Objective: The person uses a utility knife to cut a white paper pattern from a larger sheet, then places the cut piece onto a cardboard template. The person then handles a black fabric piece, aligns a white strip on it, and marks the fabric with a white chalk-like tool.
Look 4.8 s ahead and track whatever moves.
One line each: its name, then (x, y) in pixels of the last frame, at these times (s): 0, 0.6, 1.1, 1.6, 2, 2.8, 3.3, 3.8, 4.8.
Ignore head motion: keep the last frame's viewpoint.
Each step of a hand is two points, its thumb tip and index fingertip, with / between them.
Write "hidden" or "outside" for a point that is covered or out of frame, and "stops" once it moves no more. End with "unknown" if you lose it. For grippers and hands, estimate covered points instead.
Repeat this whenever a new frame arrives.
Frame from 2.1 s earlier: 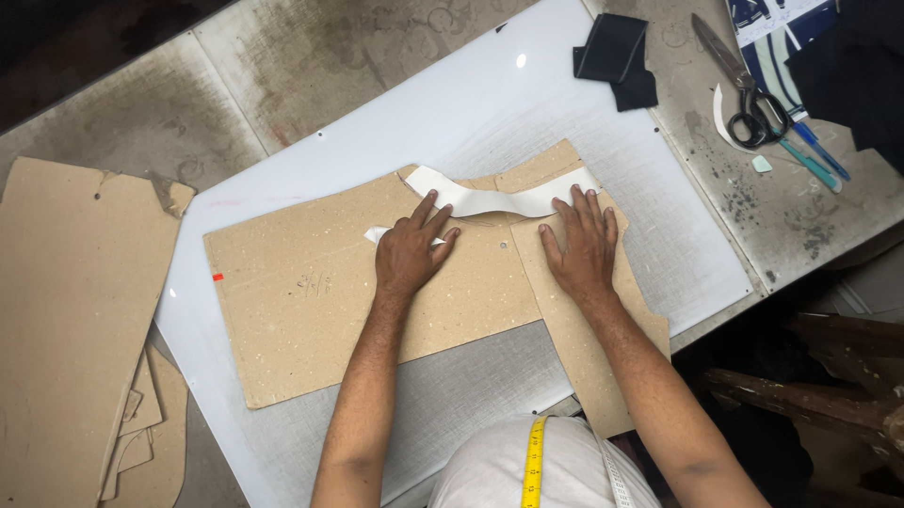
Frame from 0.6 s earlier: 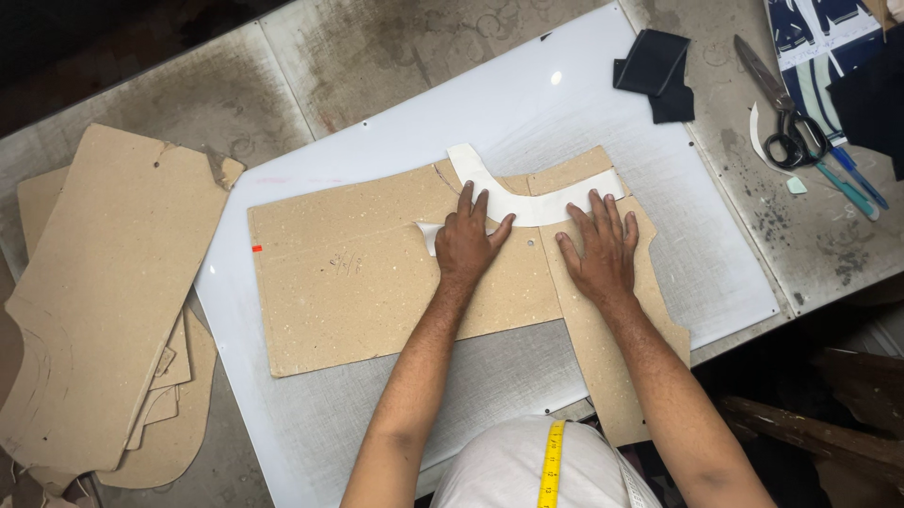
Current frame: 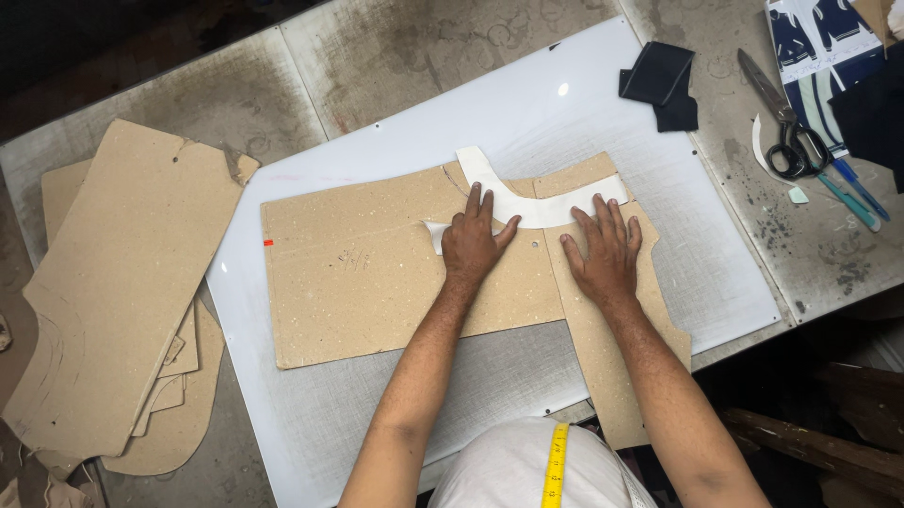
curved white paper pattern: (525, 210) (533, 206) (495, 187) (320, 335) (343, 389) (436, 375) (475, 291) (555, 288) (761, 232)
narrow cardboard sleeve template: (612, 301) (612, 301) (612, 301) (595, 293) (532, 253) (453, 225) (405, 142) stops
wide cardboard template with red tab: (403, 265) (403, 265) (403, 265) (403, 265) (403, 265) (377, 282) (353, 217) stops
white paper offcut: (435, 233) (435, 233) (444, 255) (306, 399) (310, 444) (369, 431) (414, 390) (487, 370) hidden
left hand: (516, 219)/(485, 195) (519, 218)/(491, 196) (465, 230)/(459, 225) (277, 368)/(264, 350) (291, 396)/(279, 370) (393, 362)/(382, 335) (433, 313)/(423, 288) (488, 277)/(497, 265) (826, 210)/(783, 147)
right hand: (566, 241)/(578, 211) (571, 238)/(582, 208) (608, 253)/(634, 215) (635, 350)/(662, 325) (604, 290)/(609, 267) (478, 324)/(470, 275) (478, 210)/(473, 187) (554, 292)/(555, 278) (830, 221)/(831, 163)

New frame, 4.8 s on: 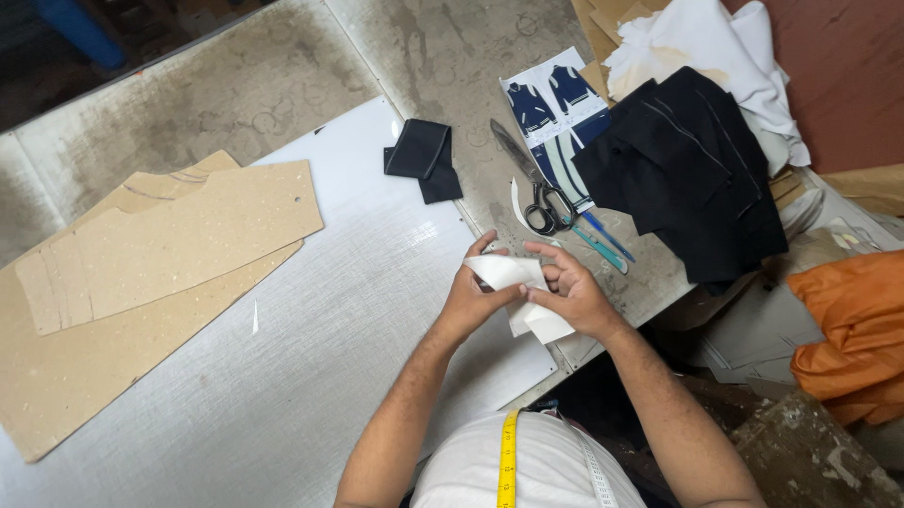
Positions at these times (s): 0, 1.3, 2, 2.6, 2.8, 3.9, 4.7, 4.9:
curved white paper pattern: (523, 289) (501, 188) (489, 220) stops
black-handled tailor scissors: (537, 183) (515, 202) (498, 213) stops
black fabric strip: (424, 157) (424, 157) (440, 155) (370, 313) (361, 358) (336, 367) (321, 387) (322, 383)
thin white strip: (516, 206) (516, 206) (516, 206) (516, 206) (516, 206) (539, 181) (435, 317) (421, 330)
left hand: (520, 290)/(493, 236) (499, 192)/(477, 141) (421, 166)/(412, 154) (325, 307)/(317, 306) (278, 386)/(279, 374) (257, 420)/(232, 405) (244, 442)/(223, 436) (255, 439)/(236, 429)
right hand: (530, 295)/(528, 247) (501, 234)/(520, 201) (521, 194)/(516, 182) (425, 335)/(418, 325) (429, 338)/(426, 330) (533, 170)/(530, 168) (409, 314)/(405, 314) (392, 332)/(386, 333)

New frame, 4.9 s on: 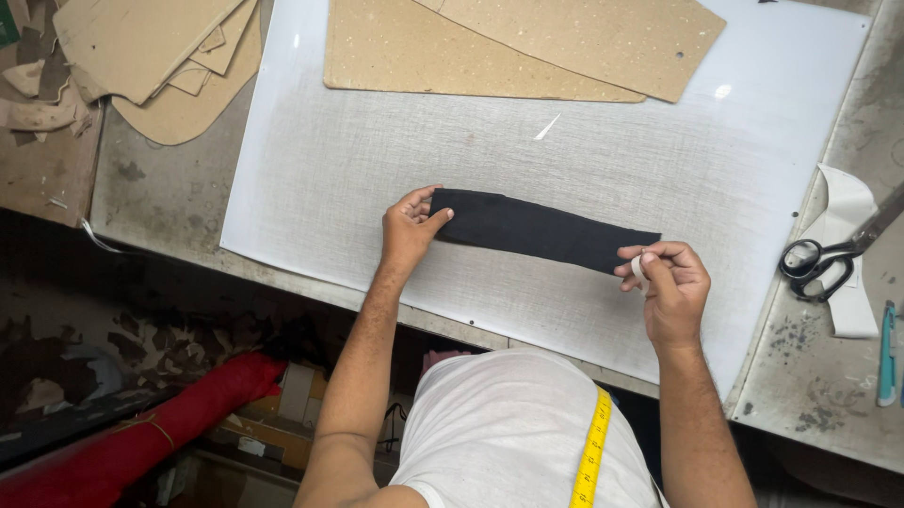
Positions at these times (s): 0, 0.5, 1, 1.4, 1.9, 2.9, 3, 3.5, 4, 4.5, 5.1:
thin white strip: (638, 267) (607, 277) (585, 270) (534, 278) (488, 263) (511, 240) (523, 230) (564, 181) (518, 234) (527, 238) (535, 237)
left hand: (448, 214)/(438, 191) (450, 208)/(424, 166) (534, 323)/(557, 298) (547, 294)/(560, 268) (487, 220)/(503, 216) (489, 237)/(479, 200) (482, 234)/(474, 194) (537, 246)/(573, 215) (500, 255)/(503, 238) (494, 231)/(499, 230) (492, 257)/(508, 237)
right hand: (648, 254)/(645, 251) (618, 267)/(617, 265) (590, 263)/(589, 259) (546, 274)/(555, 252) (556, 284)/(548, 275) (554, 258)/(552, 251) (556, 259)/(554, 253) (572, 249)/(563, 237) (574, 239)/(563, 232) (577, 252)/(569, 244) (525, 285)/(532, 252)

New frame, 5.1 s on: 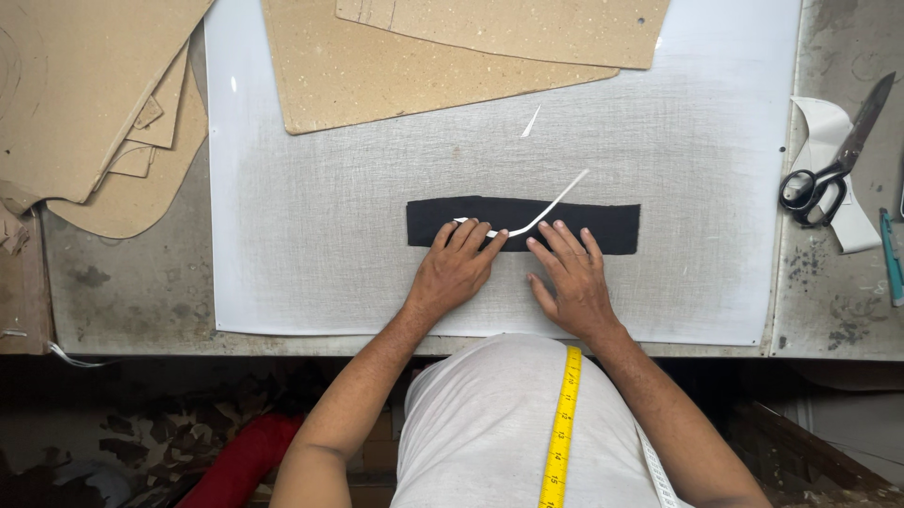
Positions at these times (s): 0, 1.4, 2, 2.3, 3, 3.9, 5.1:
thin white strip: (530, 226) (499, 225) (514, 214) (520, 214) (502, 207) (464, 210) (465, 209)
left hand: (490, 256)/(502, 233) (476, 229)/(475, 218) (475, 226)/(469, 213) (471, 227)/(464, 209) (503, 259)/(482, 220) (507, 249)/(458, 213) (507, 251)/(466, 210)
right hand: (532, 276)/(532, 244) (523, 240)/(525, 212) (511, 284)/(510, 240) (482, 283)/(491, 225) (505, 282)/(515, 225) (505, 293)/(511, 239) (520, 298)/(526, 245)

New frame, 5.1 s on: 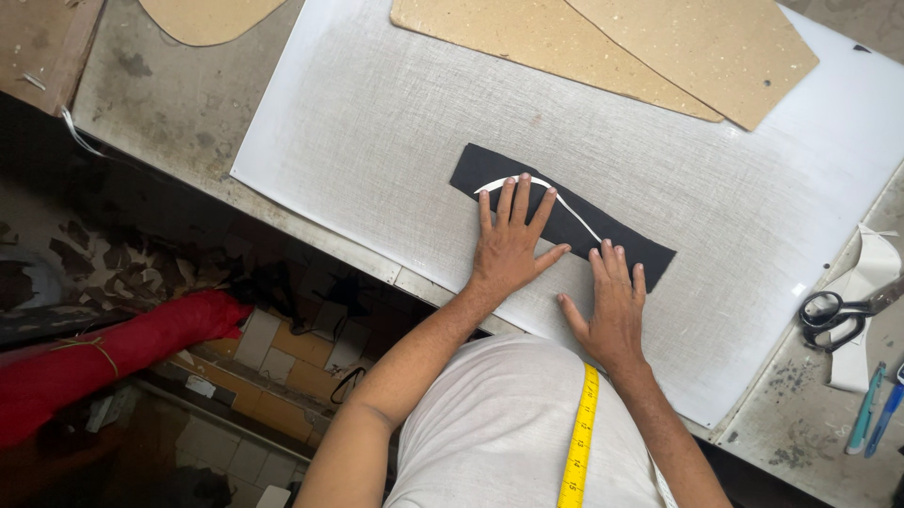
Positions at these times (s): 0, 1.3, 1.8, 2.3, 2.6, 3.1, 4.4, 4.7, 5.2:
thin white strip: (551, 192) (551, 184) (555, 186) (569, 188) (575, 186) (557, 196) (580, 219) stops
pale tailor's chalk: hidden hidden hidden (875, 404) outside (562, 201) (492, 192) (492, 194) (502, 184)
left hand: (566, 250)/(552, 193) (556, 248)/(545, 188) (560, 247)/(548, 190) (573, 253)/(562, 192) (587, 251)/(572, 186) (577, 260)/(555, 200) stops
right hand: (560, 298)/(594, 252) (854, 389)/(875, 382) (850, 363)/outside (857, 389)/(880, 388) outside (570, 204)/(566, 192) (505, 191)/(497, 184) (507, 192)/(498, 184) (519, 188)/(512, 178)

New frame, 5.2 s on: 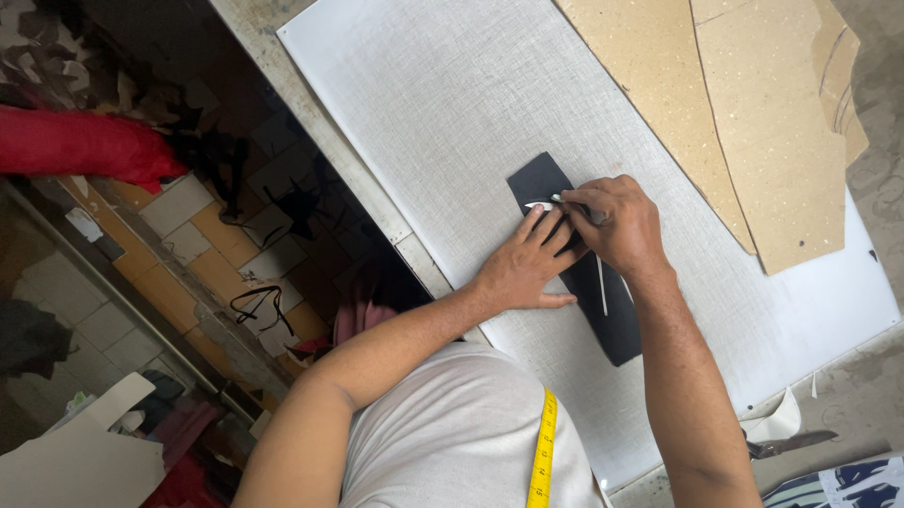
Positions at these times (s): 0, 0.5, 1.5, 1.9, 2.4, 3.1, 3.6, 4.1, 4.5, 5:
thin white strip: (599, 265) (596, 261) (587, 237) (587, 236) (597, 277) (598, 294) (589, 257) (589, 261) (588, 267) (581, 236)
pale tailor's chalk: (557, 198) (567, 194) (621, 252) (620, 237) (569, 205) (515, 193) (558, 196) (568, 197) (576, 202) (611, 241)
left hand: (574, 304)/(582, 242) (571, 303)/(585, 240) (569, 301)/(585, 238) (568, 303)/(585, 239) (568, 305)/(579, 237) (564, 302)/(566, 232) (566, 302)/(576, 237) stops
right hand: (570, 210)/(569, 197) (579, 205)/(579, 195) (621, 261)/(628, 248) (623, 249)/(630, 233) (582, 215)/(579, 203) (527, 204)/(520, 189) (570, 204)/(571, 195) (578, 207)/(576, 198) (584, 212)/(586, 203) (614, 252)/(618, 243)

